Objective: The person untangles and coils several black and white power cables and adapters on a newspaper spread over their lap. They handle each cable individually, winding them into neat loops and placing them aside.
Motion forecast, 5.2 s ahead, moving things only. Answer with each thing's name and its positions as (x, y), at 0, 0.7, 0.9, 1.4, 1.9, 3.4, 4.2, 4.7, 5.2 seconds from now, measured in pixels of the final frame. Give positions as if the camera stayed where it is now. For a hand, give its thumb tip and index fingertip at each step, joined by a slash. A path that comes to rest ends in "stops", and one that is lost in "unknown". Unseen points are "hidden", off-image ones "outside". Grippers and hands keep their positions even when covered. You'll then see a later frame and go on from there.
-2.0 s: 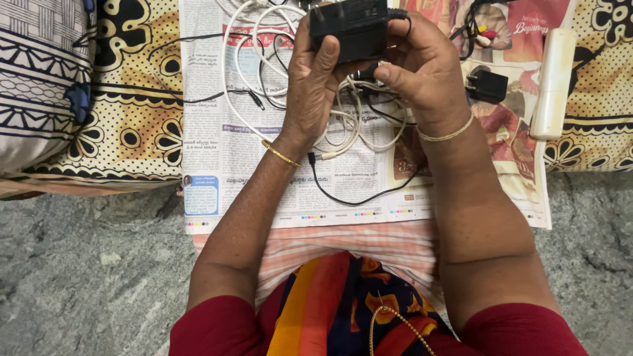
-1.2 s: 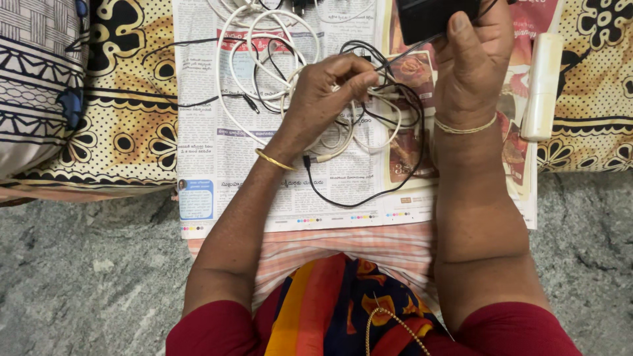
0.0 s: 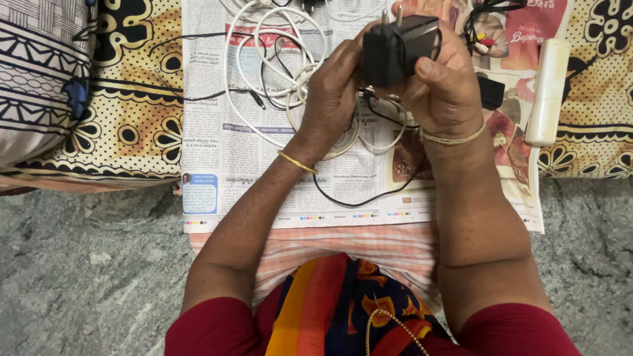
large black power adapter with cord: (399, 49) (396, 38) (379, 38) (250, 12) (332, 14) (401, 126) (359, 33) (357, 35) (385, 67)
left hand: (360, 66)/(372, 27) (385, 81)/(367, 27) (378, 61)/(363, 14) outside (332, 30)/(311, 2) (381, 140)/(405, 98) (354, 43)/outside (359, 53)/(344, 7) (364, 78)/(363, 35)
right hand: (421, 62)/(398, 26) (407, 55)/(404, 24) (391, 58)/(395, 27) (388, 63)/(389, 62) (371, 80)/(362, 65) (410, 65)/(405, 62) (374, 70)/(366, 60) (379, 72)/(385, 71) (411, 43)/(403, 51)

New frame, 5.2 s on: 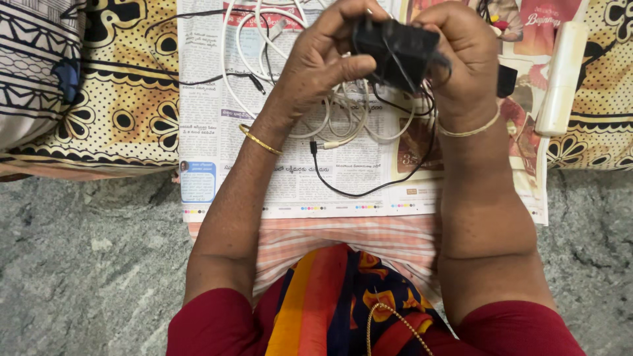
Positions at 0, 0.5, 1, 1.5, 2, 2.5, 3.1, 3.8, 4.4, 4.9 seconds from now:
large black power adapter with cord: (396, 53) (342, 5) (391, 14) (390, 35) (351, 21) (317, 8) (352, 13) (404, 93) (398, 44) (348, 13)
left hand: (373, 65)/(373, 18) (339, 3)/outside (381, 44)/(367, 5) (397, 71)/(378, 18) outside (338, 9)/outside (368, 34)/outside (405, 113)/(402, 26) (394, 64)/(382, 7) (360, 24)/outside
right hand: (425, 28)/(416, 37) (368, 62)/(368, 49) (399, 63)/(410, 62) (401, 59)/(417, 55) (466, 26)/(487, 18) (469, 23)/outside (414, 63)/(400, 56) (422, 31)/(421, 28) (398, 46)/(393, 31) (372, 75)/(373, 67)

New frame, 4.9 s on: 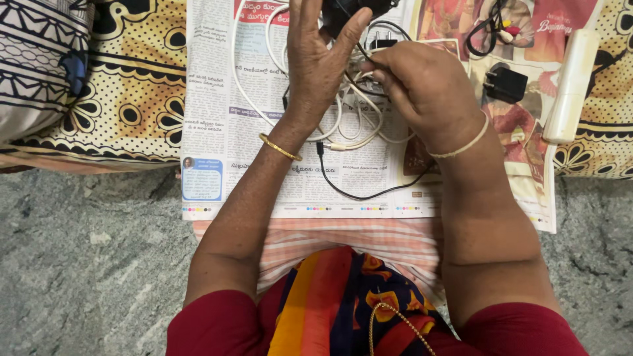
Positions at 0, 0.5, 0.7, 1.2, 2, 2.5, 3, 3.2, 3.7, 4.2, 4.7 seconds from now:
large black power adapter with cord: (354, 12) (395, 44) (395, 61) (403, 69) (403, 62) (379, 16) (375, 21) (375, 21) (399, 28) (383, 28) (393, 53)
left hand: (366, 23)/outside (394, 63)/(397, 13) (397, 75)/(402, 26) (404, 99)/(409, 36) (397, 81)/(410, 44) (365, 30)/outside (382, 34)/outside (372, 40)/outside (390, 59)/(382, 1) (388, 62)/(373, 4) (386, 69)/(389, 17)
right hand: (378, 74)/(378, 67) (410, 56)/(423, 53) (413, 52)/(428, 46) (426, 32)/(433, 33) (441, 11)/(437, 5) (395, 51)/(394, 45) (382, 63)/(387, 60) (391, 58)/(392, 53) (406, 44)/(428, 46) (421, 38)/(436, 17) (414, 43)/(442, 24)

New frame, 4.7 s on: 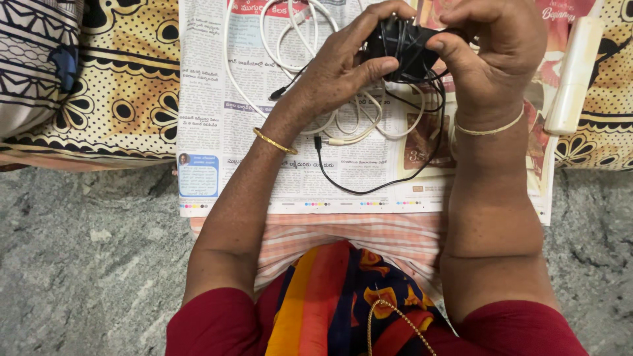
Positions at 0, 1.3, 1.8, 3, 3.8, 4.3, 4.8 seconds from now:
large black power adapter with cord: (404, 49) (402, 15) (407, 20) (384, 18) (407, 60) (415, 58) (416, 63)
left hand: (396, 66)/(401, 12) (397, 40)/outside (393, 58)/outside (397, 48)/outside (399, 85)/(406, 4) (406, 80)/(409, 23) (405, 85)/(414, 27)
right hand: (426, 40)/(456, 21) (407, 52)/(408, 52) (402, 67)/(412, 65) (414, 45)/(409, 31) (433, 25)/(443, 22) (456, 14)/(464, 4) (450, 14)/(459, 5)

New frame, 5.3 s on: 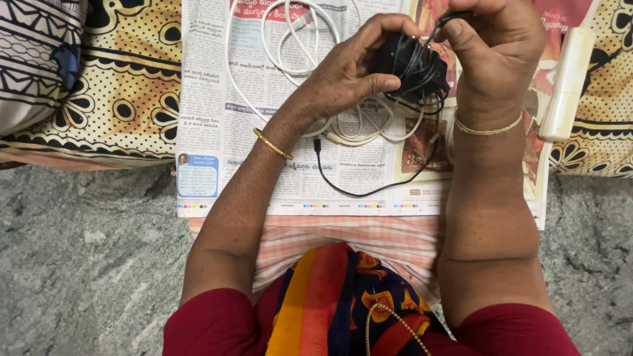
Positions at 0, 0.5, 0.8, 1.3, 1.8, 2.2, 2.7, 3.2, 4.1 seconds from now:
large black power adapter with cord: (409, 68) (409, 69) (412, 60) (405, 38) (397, 33) (434, 12) hidden hidden hidden
small black Amazon charger with cable: hidden hidden hidden hidden hidden (381, 49) (381, 49) (381, 49) (406, 53)
tangled bunch of white cables: (312, 65) (312, 65) (312, 65) (312, 65) (312, 65) (312, 65) (312, 65) (342, 75) (341, 72)
left hand: (402, 91)/(412, 30) (404, 86)/(409, 33) (397, 79)/(402, 27) (389, 61)/outside (384, 49)/outside (374, 29)/outside outside outside/(334, 14) (341, 8)/(344, 14)
right hand: (448, 18)/(458, 4) (462, 23)/(480, 12) (455, 19)/(471, 9) (444, 16)/(439, 5) (457, 36)/(430, 5) (453, 23)/outside (482, 1)/outside unknown

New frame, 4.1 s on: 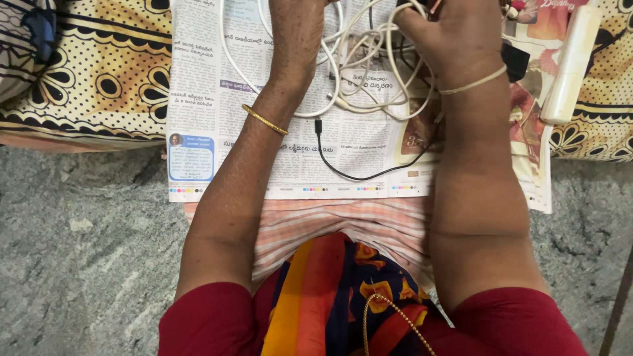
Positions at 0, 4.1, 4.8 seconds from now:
small black Amazon charger with cable: (403, 38) (367, 41) (385, 24)
tangled bunch of white cables: (336, 57) hidden (287, 46)
right hand: (409, 23)/outside (368, 37)/(364, 28) unknown

